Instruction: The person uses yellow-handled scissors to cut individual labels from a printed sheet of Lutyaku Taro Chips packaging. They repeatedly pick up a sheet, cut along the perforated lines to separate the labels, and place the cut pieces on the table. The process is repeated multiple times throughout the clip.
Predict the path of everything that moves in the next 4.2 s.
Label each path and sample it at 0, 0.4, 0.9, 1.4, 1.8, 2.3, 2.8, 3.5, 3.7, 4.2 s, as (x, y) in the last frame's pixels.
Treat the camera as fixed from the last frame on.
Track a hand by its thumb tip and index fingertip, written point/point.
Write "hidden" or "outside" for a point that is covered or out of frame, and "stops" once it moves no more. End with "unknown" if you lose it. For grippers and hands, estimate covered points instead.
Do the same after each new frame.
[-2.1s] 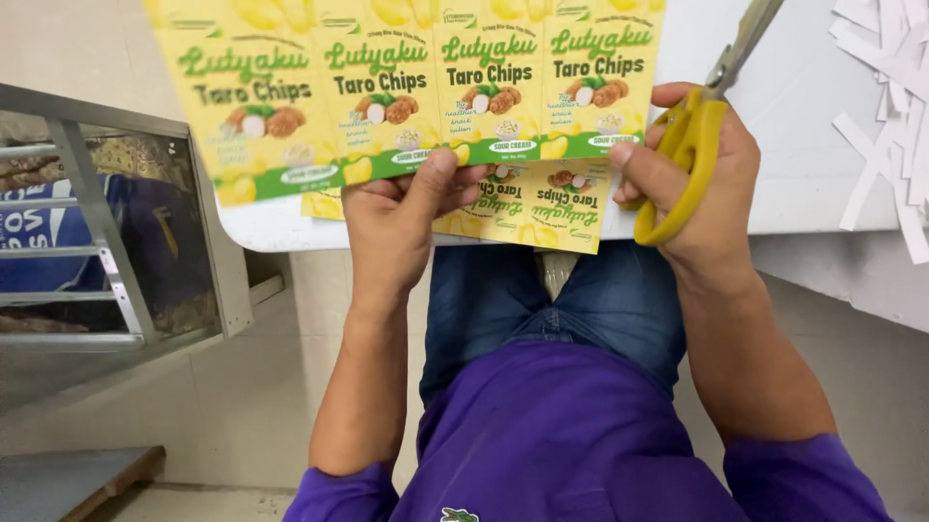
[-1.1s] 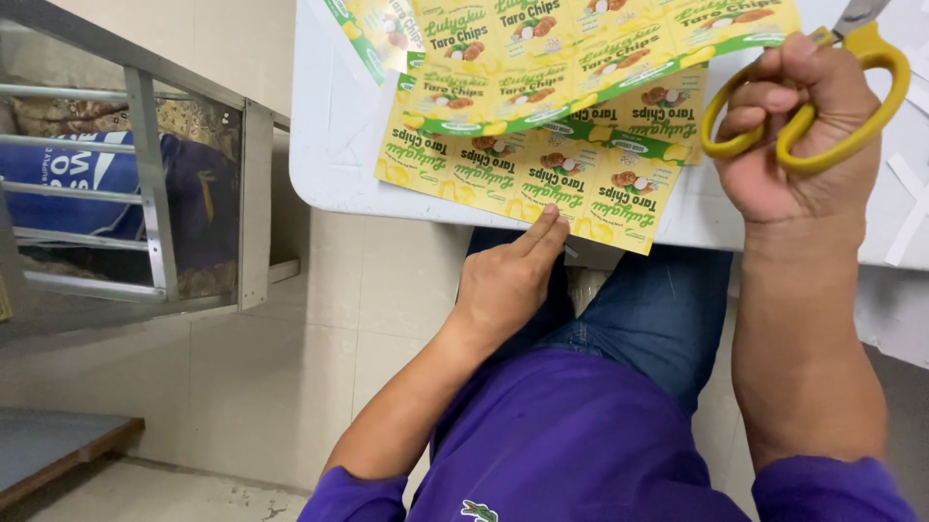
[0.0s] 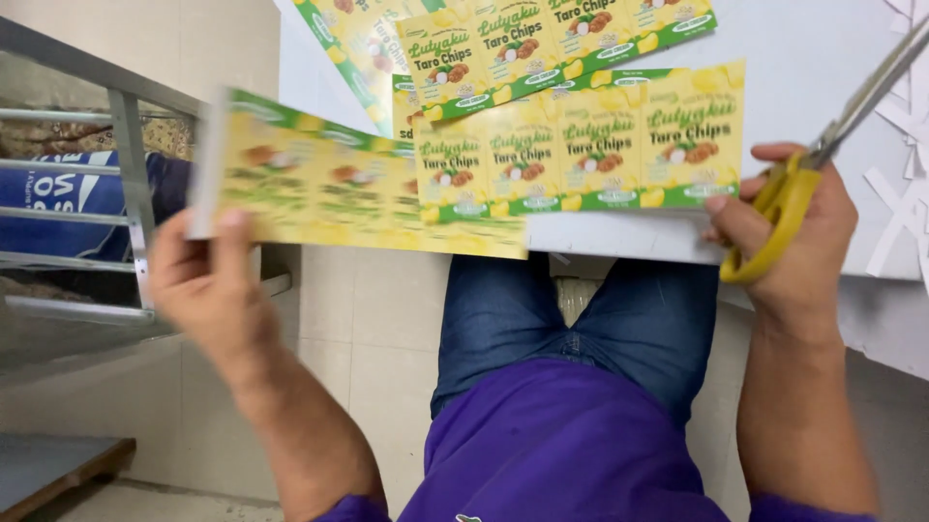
yellow-handled scissors: (806, 171) (815, 165) (877, 202) (888, 211) (825, 261) (756, 305) (767, 299) (760, 292) stops
strip of yellow taro chips labels: (581, 149) (725, 52) stops
strip of yellow taro chips labels: (356, 181) (335, 271) (643, 212) (617, 187) (578, 143) (608, 164) stops
left hand: (234, 212)/(221, 215) (244, 278)/(207, 276) (581, 217)/(596, 146) (611, 313)/(646, 238) (660, 190)/(656, 206) (688, 208)/(690, 210) stops
right hand: (714, 195)/(754, 157) (724, 182)/(796, 150) (777, 212)/(828, 191) (805, 210)/(836, 196) (804, 293)/(774, 232) (751, 347)/(702, 261) (756, 341)/(712, 255) (748, 334)/(709, 258) stops

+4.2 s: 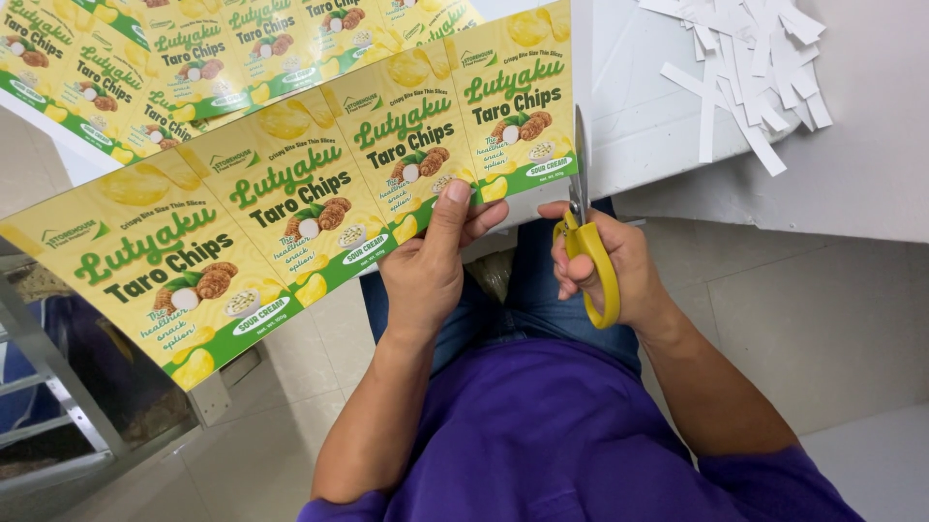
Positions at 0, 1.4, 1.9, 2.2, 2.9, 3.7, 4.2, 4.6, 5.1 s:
strip of yellow taro chips labels: (345, 184) (334, 193) (335, 195) (334, 196) (337, 198) (339, 205) (355, 212) stops
left hand: (460, 186)/(474, 186) (452, 194)/(459, 183) (447, 187)/(454, 177) (448, 186)/(457, 177) (450, 188)/(457, 177) (453, 196)/(464, 189) (463, 203)/(477, 198) stops

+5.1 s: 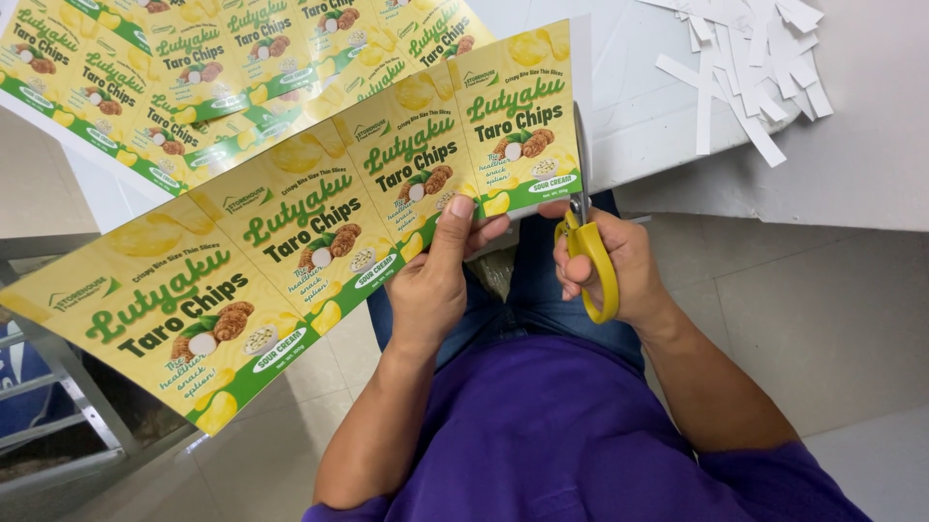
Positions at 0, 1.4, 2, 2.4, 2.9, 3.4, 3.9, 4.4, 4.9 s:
yellow-handled scissors: (585, 222) (588, 227) (596, 230) (596, 231) (606, 217) (693, 107) (691, 125) (622, 69) (665, 61)
strip of yellow taro chips labels: (356, 213) (368, 225) (383, 242) (384, 243) (403, 232) (427, 83) (419, 139) (248, 141) (371, 130)
left hand: (463, 201)/(480, 196) (472, 219)/(487, 213) (480, 237)/(492, 228) (480, 235)/(488, 223) (483, 241)/(496, 231) (524, 134)/(525, 140) (469, 190)/(461, 177) (309, 163)/(337, 159) (387, 172)/(419, 179)
right hand: (564, 274)/(543, 214) (568, 273)/(561, 249) (579, 275)/(561, 257) (573, 272)/(565, 251) (590, 261)/(572, 245) (732, 92)/(638, 108) (605, 164)/(644, 107) (593, 77)/(579, 74) (664, 85)/(604, 42)

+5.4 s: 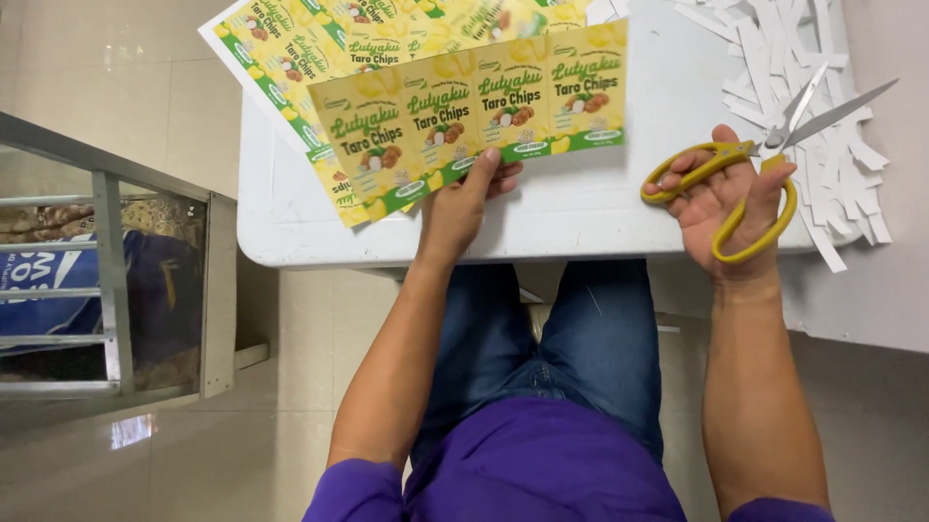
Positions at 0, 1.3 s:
yellow-handled scissors: (758, 160) (642, 186)
left hand: (494, 150)/(513, 160) (484, 191)/(481, 189)
right hand: (791, 173)/(712, 137) (649, 173)/(659, 165)

